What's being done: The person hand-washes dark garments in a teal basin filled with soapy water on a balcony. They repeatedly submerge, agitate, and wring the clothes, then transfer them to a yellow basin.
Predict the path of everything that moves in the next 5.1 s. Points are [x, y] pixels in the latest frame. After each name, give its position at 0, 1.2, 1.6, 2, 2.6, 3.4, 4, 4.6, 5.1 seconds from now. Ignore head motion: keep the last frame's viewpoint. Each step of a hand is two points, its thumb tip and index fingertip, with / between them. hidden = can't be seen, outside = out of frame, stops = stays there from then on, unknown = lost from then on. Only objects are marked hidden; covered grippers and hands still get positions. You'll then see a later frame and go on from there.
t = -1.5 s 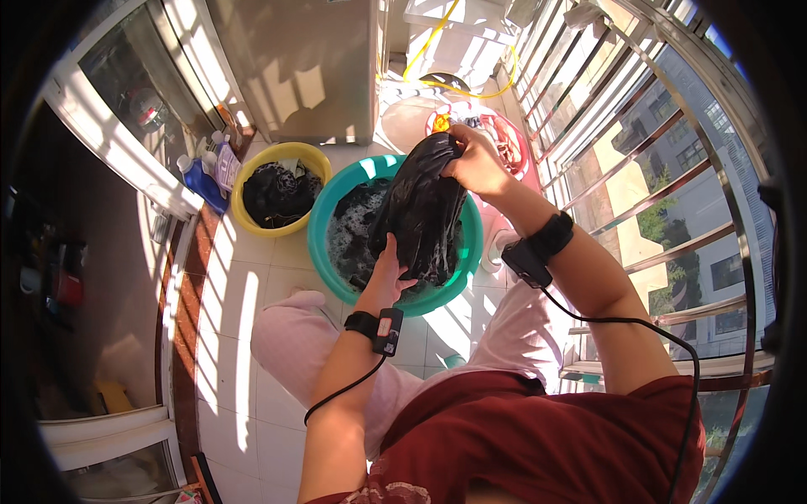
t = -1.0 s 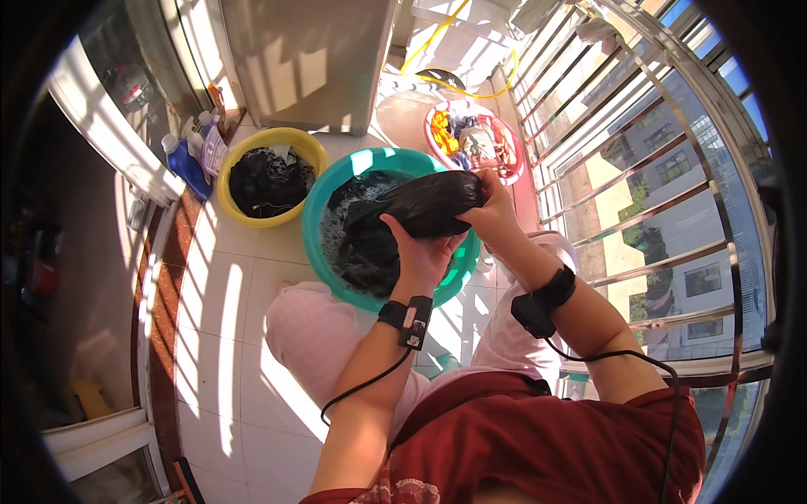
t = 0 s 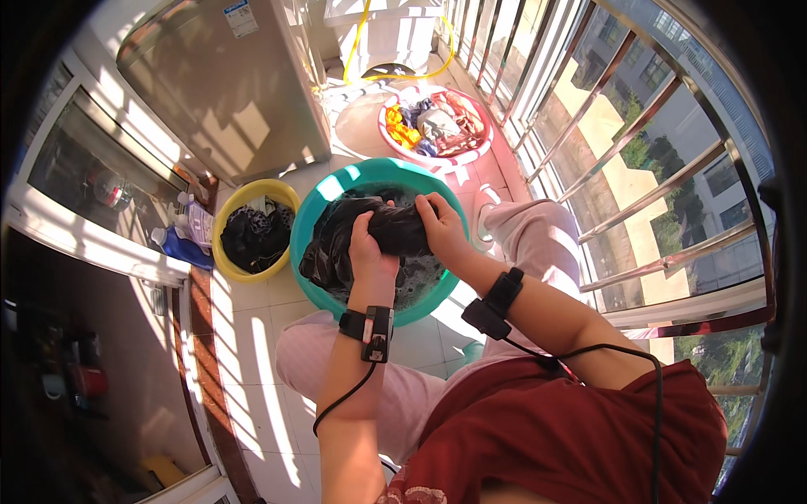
wet black garment: [368, 234] [353, 224] [358, 226] [368, 230] [374, 261] [398, 273] [378, 268] [402, 253] [405, 253]
left hand: [366, 212]/[379, 201] [371, 218]/[363, 204] [374, 221]/[374, 212] [358, 208]/[372, 211] [375, 263]/[396, 271] [382, 254]/[389, 248] [359, 270]/[389, 279] [426, 251]/[426, 255] [412, 245]/[415, 250]
right hand: [416, 204]/[411, 209] [385, 221]/[371, 232] [379, 228]/[361, 246] [396, 220]/[368, 246] [373, 232]/[359, 249] [365, 228]/[390, 245] [411, 218]/[363, 234] [386, 240]/[399, 234] [382, 236]/[395, 219]

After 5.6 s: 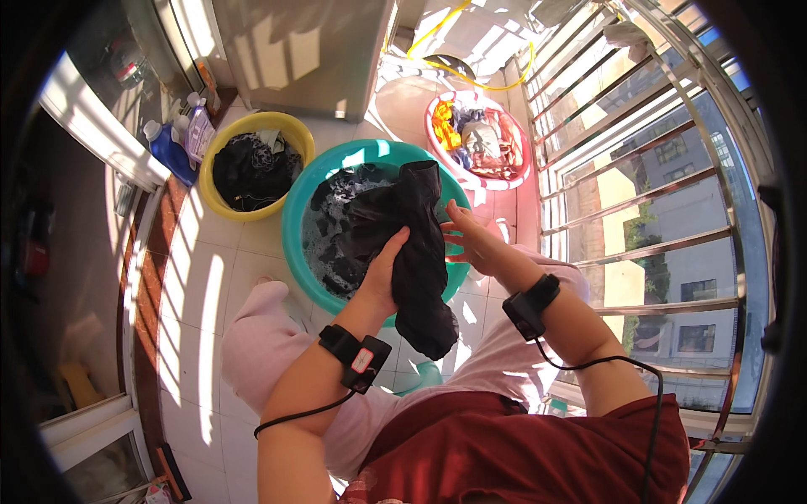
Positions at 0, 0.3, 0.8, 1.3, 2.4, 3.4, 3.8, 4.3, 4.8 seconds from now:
wet black garment: [416, 249] [420, 252] [414, 253] [412, 234] [415, 250] [422, 240] [417, 242] [429, 243] [416, 247]
left hand: [408, 232]/[428, 233] [435, 250]/[439, 256] [432, 253]/[427, 254] [412, 225]/[425, 224] [437, 251]/[425, 263] [399, 232]/[425, 249] [387, 219]/[430, 236] [432, 237]/[434, 241] [431, 254]/[414, 259]
right hand: [439, 203]/[429, 214] [417, 204]/[413, 200] [401, 212]/[405, 194] [435, 186]/[429, 174] [398, 223]/[403, 207] [438, 204]/[402, 204] [442, 199]/[401, 201] [446, 187]/[423, 196] [411, 213]/[409, 216]

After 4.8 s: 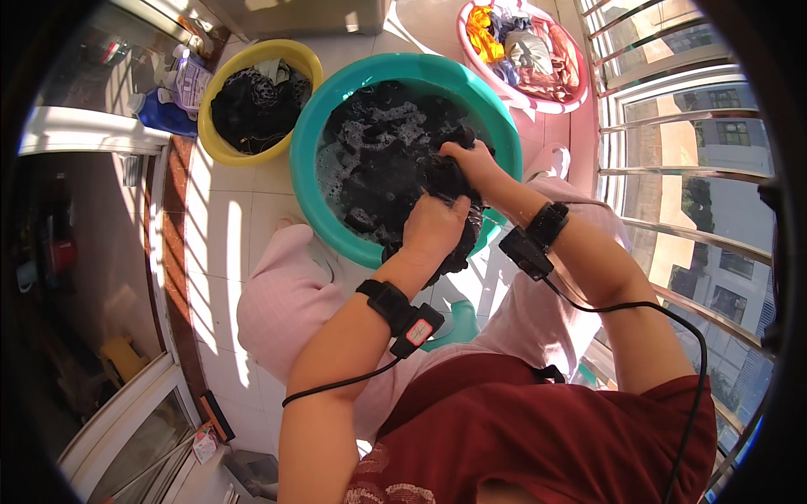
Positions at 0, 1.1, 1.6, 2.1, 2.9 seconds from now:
wet black garment: [448, 189] [457, 180] [458, 174] [456, 178] [433, 210]
left hand: [466, 199]/[445, 202] [488, 214]/[456, 194] [488, 217]/[465, 186] [483, 218]/[462, 202] [462, 220]/[439, 219]
right hand: [440, 148]/[439, 150] [455, 136]/[446, 138] [465, 130]/[453, 134] [458, 135]/[448, 141] [423, 171]/[430, 178]

